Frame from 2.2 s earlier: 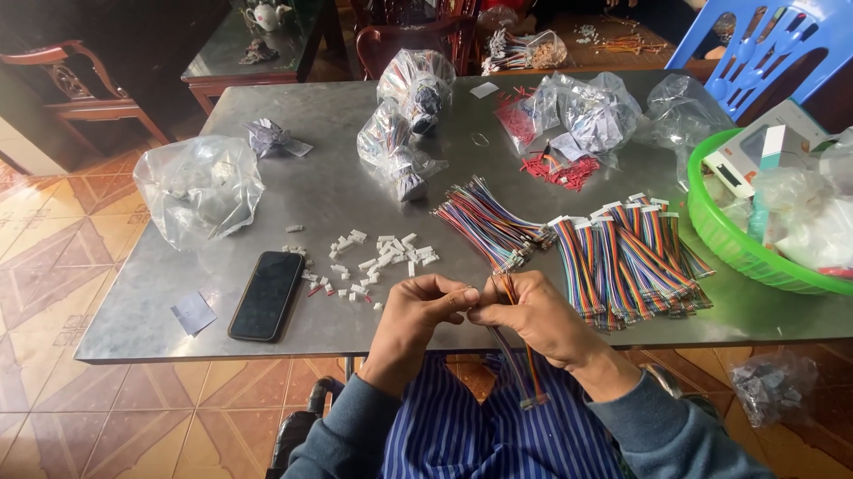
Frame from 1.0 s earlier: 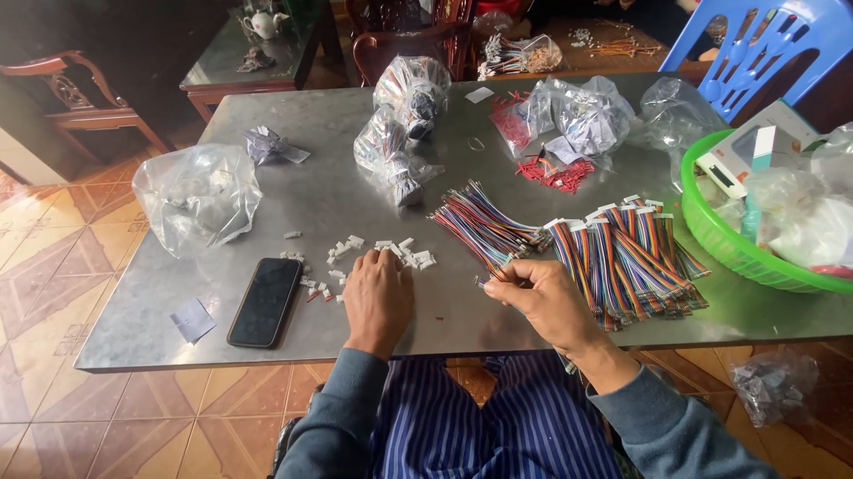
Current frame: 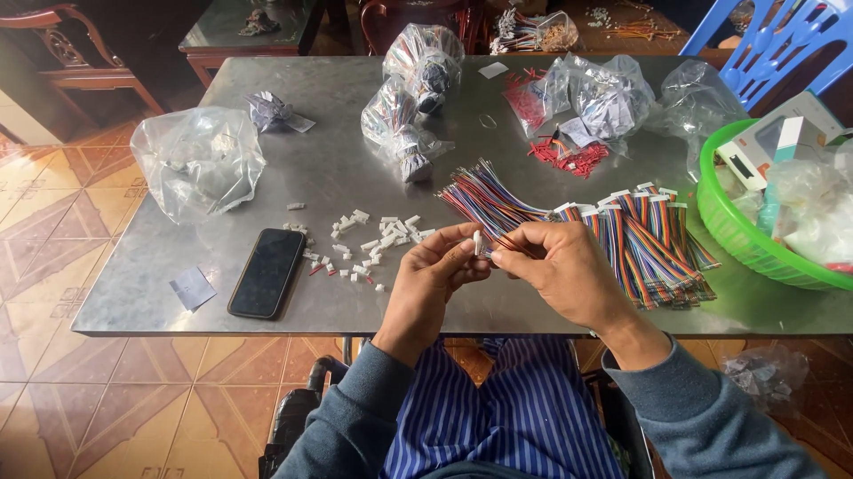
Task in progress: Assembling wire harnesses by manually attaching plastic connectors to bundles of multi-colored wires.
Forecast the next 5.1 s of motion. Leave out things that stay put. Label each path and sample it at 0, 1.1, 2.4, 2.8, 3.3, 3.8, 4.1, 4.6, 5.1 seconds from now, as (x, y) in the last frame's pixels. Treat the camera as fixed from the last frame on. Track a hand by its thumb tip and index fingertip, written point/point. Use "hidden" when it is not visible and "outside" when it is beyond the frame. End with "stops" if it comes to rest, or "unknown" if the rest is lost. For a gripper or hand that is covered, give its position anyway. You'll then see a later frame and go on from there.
multi-colored wire bundle: (520, 253) (543, 289) (539, 286) (538, 284) (533, 285) (526, 282) (525, 284) (530, 285) (491, 250)
white plastic connector: (477, 242) (488, 255) (484, 252) (484, 250) (483, 249) (488, 247) (488, 243) (518, 208) (474, 177)
left hand: (471, 244)/(478, 228) (484, 261)/(486, 237) (477, 258)/(483, 236) (481, 259)/(486, 238) (477, 251)/(480, 238) (492, 246)/(499, 258) (479, 243)/(484, 263) (534, 324)/(527, 319) (501, 298)/(497, 306)
right hand: (494, 258)/(498, 267) (499, 265)/(500, 273) (495, 266)/(497, 272) (498, 266)/(498, 266) (499, 258)/(490, 268) (492, 257)/(483, 271) (488, 262)/(489, 274) (518, 229)/(508, 235) (485, 282)/(489, 284)

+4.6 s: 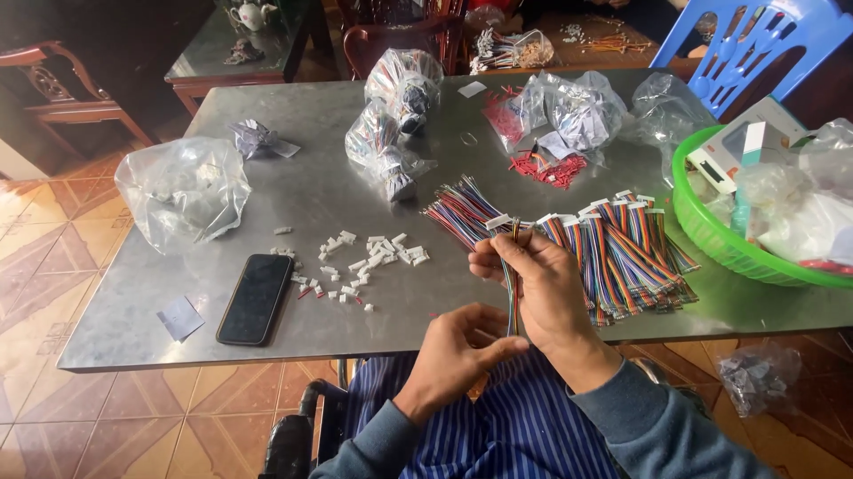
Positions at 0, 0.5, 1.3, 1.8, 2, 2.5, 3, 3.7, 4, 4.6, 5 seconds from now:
multi-colored wire bundle: (513, 295) (475, 263) (471, 267) (476, 275) (479, 290) (486, 302) (489, 336) (508, 340) (512, 331) (521, 327) (522, 332)
white plastic connector: (497, 221) (454, 192) (445, 191) (467, 207) (469, 218) (474, 235) (434, 283) (432, 283) (441, 281) (461, 277) (464, 271)
left hand: (520, 333)/(513, 328) (487, 309)/(484, 317) (481, 309)/(479, 314) (486, 325)/(471, 337) (490, 334)/(473, 347) (496, 352)/(474, 363) (473, 282)/(451, 254) (473, 282)/(466, 289) (469, 270)/(470, 281) (461, 280)/(464, 272) (459, 274)/(466, 267)
right hand: (498, 241)/(489, 247) (471, 294)/(475, 296) (462, 300)/(469, 295) (480, 287)/(478, 283) (487, 277)/(482, 271) (494, 259)/(492, 255) (468, 281)/(469, 286) (471, 294)/(472, 298) (476, 282)/(476, 288) (483, 276)/(483, 283) (483, 278)/(481, 287)

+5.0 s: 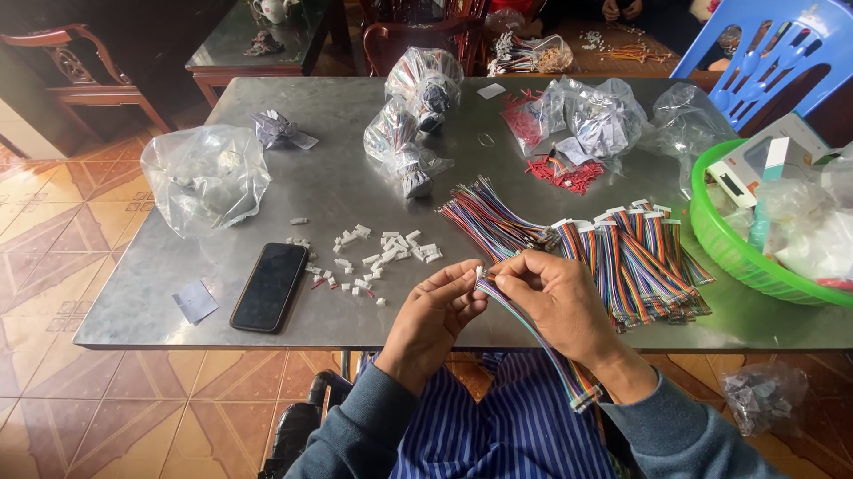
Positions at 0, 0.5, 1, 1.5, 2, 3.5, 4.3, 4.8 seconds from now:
multi-colored wire bundle: (536, 335) (537, 337) (544, 338) (550, 341) (557, 342) (558, 334) (553, 331) (553, 323)
left hand: (475, 274)/(482, 267) (477, 274)/(484, 269) (481, 274)/(489, 271) (487, 273)/(494, 270) (492, 284)/(494, 268) stops

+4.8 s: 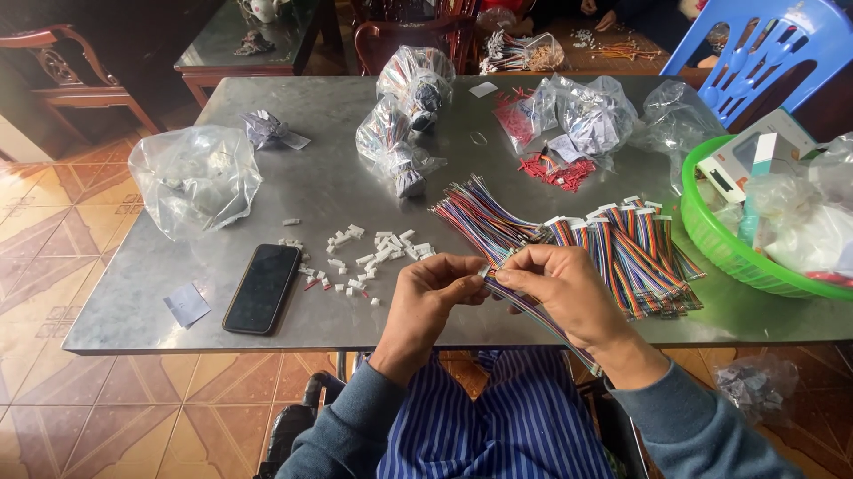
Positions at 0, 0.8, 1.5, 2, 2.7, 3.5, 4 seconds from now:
multi-colored wire bundle: (546, 321) (502, 295) (492, 290) (488, 289) (499, 315) (499, 321) (508, 297)
white plastic connector: (482, 270) (471, 262) (466, 265) (461, 258) (458, 272) (461, 260) (476, 233)
left hand: (483, 279)/(482, 263) (469, 269)/(469, 256) (462, 258)/(468, 265) (457, 251)/(464, 269) (460, 256)/(458, 272) (453, 256)/(460, 276) (461, 275)/(444, 253)
right hand: (497, 279)/(497, 282) (480, 268)/(476, 276) (471, 267)/(468, 277) (467, 260)/(464, 270) (462, 282)/(467, 285) (464, 276)/(470, 280) (488, 270)/(493, 277)

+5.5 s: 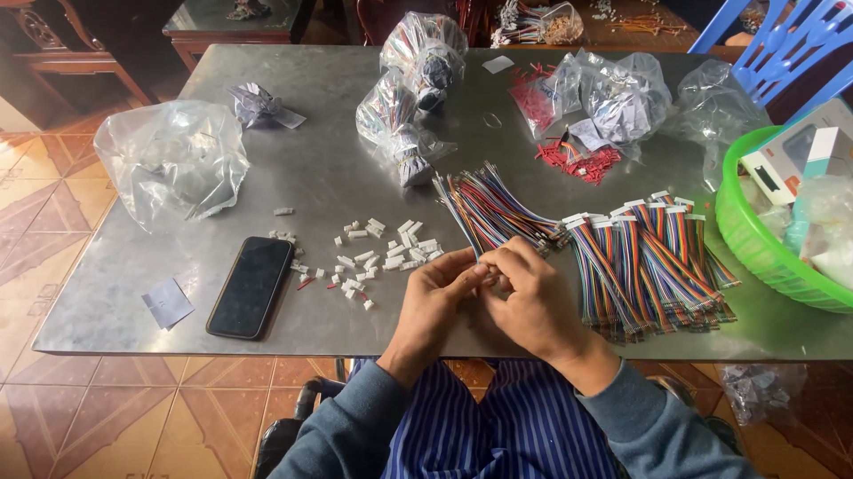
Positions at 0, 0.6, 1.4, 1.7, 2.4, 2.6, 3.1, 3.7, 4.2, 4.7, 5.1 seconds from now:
multi-colored wire bundle: (469, 237) (481, 207) (503, 223) (508, 223) (511, 230) (511, 231) (534, 266) (516, 309) (517, 319) (522, 317) (519, 291)
left hand: (483, 266)/(482, 252) (480, 268)/(457, 223) (487, 277)/(462, 219) (491, 281)/(471, 221) (490, 286)/(474, 231) (489, 288)/(473, 228) (510, 317)/(507, 254) (486, 258)/(484, 249) (488, 269)/(480, 272) (486, 272)/(476, 275) (476, 272)/(466, 277)
right hand: (484, 276)/(483, 269) (476, 265)/(479, 265) (472, 269)/(478, 266) (474, 268)/(483, 264) (475, 273)/(489, 268) (476, 269)/(487, 266) (519, 227)/(525, 228) (482, 262)/(493, 275) (470, 291)/(480, 292) (477, 295)/(480, 292) (479, 291)/(483, 291)

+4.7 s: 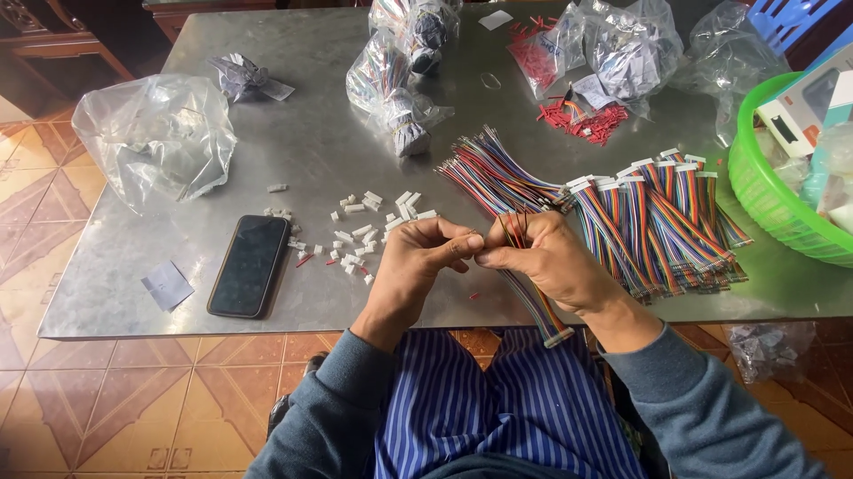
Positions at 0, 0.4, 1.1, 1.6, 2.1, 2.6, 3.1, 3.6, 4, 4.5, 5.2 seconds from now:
multi-colored wire bundle: (525, 283) (521, 257) (516, 250) (521, 232) (524, 226) (526, 225) (523, 235) (522, 235) (524, 237) (529, 244) (534, 253)
white plastic connector: hidden hidden hidden hidden (456, 216) (467, 222) (477, 220) (478, 222) (481, 226) stops
left hand: (486, 238)/(477, 243) (476, 239)/(466, 245) (474, 227)/(472, 241) (434, 237)/(430, 230) (451, 228)/(445, 219) (463, 212)/(468, 205) (471, 219)/(476, 204) (472, 222)/(478, 209) (474, 224)/(482, 211) (480, 234)/(485, 212) (475, 237)/(480, 217)
right hand: (478, 263)/(481, 260) (480, 259)/(484, 258) (477, 241)/(483, 249) (492, 230)/(498, 236) (494, 234)/(502, 242) (496, 226)/(505, 239) (495, 235)/(499, 245) (495, 236)/(495, 245) (491, 236)/(497, 246) (498, 239)/(501, 251) (492, 241)/(493, 251)

